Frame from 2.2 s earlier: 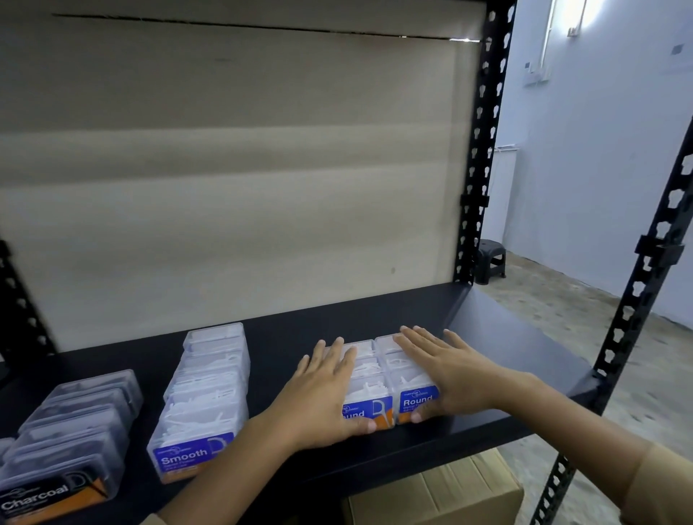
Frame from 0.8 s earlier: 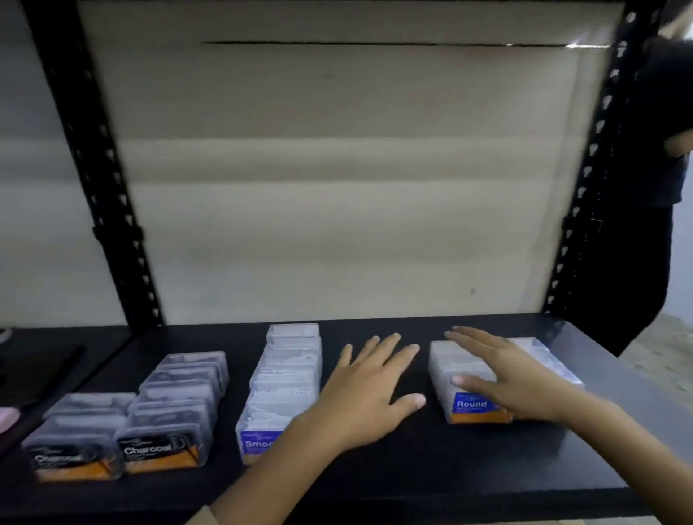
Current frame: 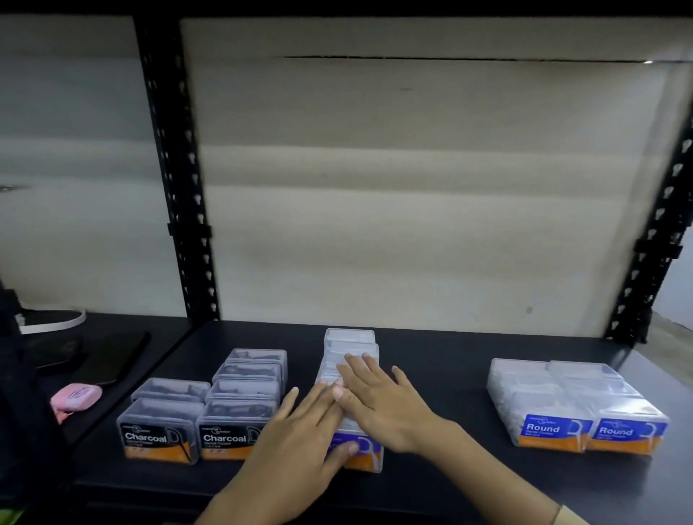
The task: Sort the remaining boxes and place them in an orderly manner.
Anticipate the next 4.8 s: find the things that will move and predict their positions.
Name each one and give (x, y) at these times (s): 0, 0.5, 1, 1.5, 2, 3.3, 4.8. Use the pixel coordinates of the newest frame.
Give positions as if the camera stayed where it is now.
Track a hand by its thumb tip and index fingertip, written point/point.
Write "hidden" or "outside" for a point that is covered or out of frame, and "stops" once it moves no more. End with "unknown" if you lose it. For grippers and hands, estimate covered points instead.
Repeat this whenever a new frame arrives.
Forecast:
bunch of Smooth floss boxes: (355, 438) (355, 435) (357, 421) (375, 402) (377, 405) (382, 417) (382, 417)
bunch of Smooth floss boxes: (344, 373) (359, 375) (429, 402) (428, 403) (431, 410) (449, 423) (449, 423)
Smooth floss box: (351, 349) (351, 349) (351, 349) (351, 349) (351, 349) (352, 364) (379, 371)
Smooth floss box: (350, 337) (350, 337) (350, 337) (350, 337) (350, 337) (358, 339) (439, 376)
left hand: (356, 431)/(344, 414) (346, 419)/(338, 413) (344, 403)/(331, 413) (381, 421)/(370, 355) (378, 422)/(383, 356) (346, 343)/(355, 325) (369, 361)/(378, 359)
right hand: (337, 390)/(338, 357) (363, 397)/(356, 359) (445, 418)/(422, 372) (426, 427)/(417, 351) (434, 432)/(416, 363) (363, 329)/(347, 325) (456, 373)/(431, 363)

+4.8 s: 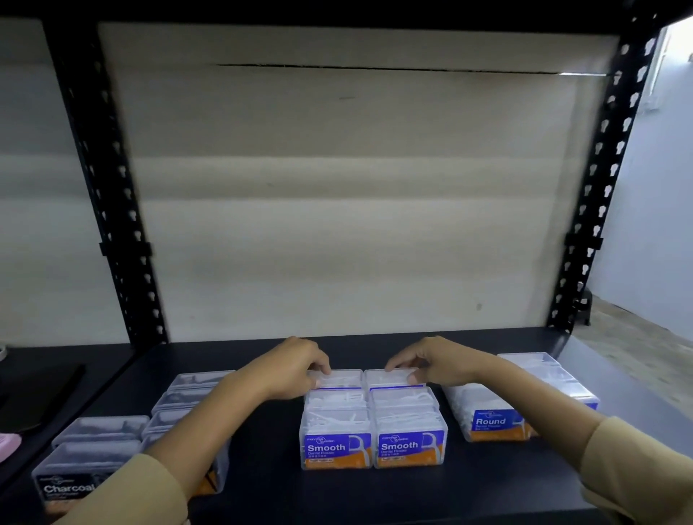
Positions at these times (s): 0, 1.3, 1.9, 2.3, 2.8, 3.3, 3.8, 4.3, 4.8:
bunch of Smooth floss boxes: (337, 431) (351, 411) (350, 414) (335, 414) stops
bunch of Smooth floss boxes: (408, 428) (397, 411) (398, 411) (411, 408) stops
Smooth floss box: (335, 382) (349, 371) (346, 372) (337, 370) stops
Charcoal floss box: (200, 382) (200, 382) (200, 382) (200, 382) (200, 382) (196, 381) (131, 402) (124, 413) (116, 413)
row of Charcoal floss boxes: (179, 424) (179, 424) (179, 424) (179, 424) (179, 424) (179, 424) (179, 424) (179, 424) (170, 451)
left hand: (323, 373)/(333, 369) (358, 439)/(354, 356) (354, 435)/(352, 358) (284, 421)/(288, 360) (177, 401)/(192, 372) (190, 380)/(205, 369) (142, 389)/(129, 408) (139, 411)/(142, 400) (110, 508)/(133, 387)
right hand: (410, 376)/(386, 368) (402, 436)/(393, 357) (386, 433)/(385, 362) (303, 431)/(297, 379) (190, 418)/(204, 381) (196, 371)/(203, 374) (155, 418)/(179, 383) (146, 429)/(182, 386) (122, 513)/(160, 393)

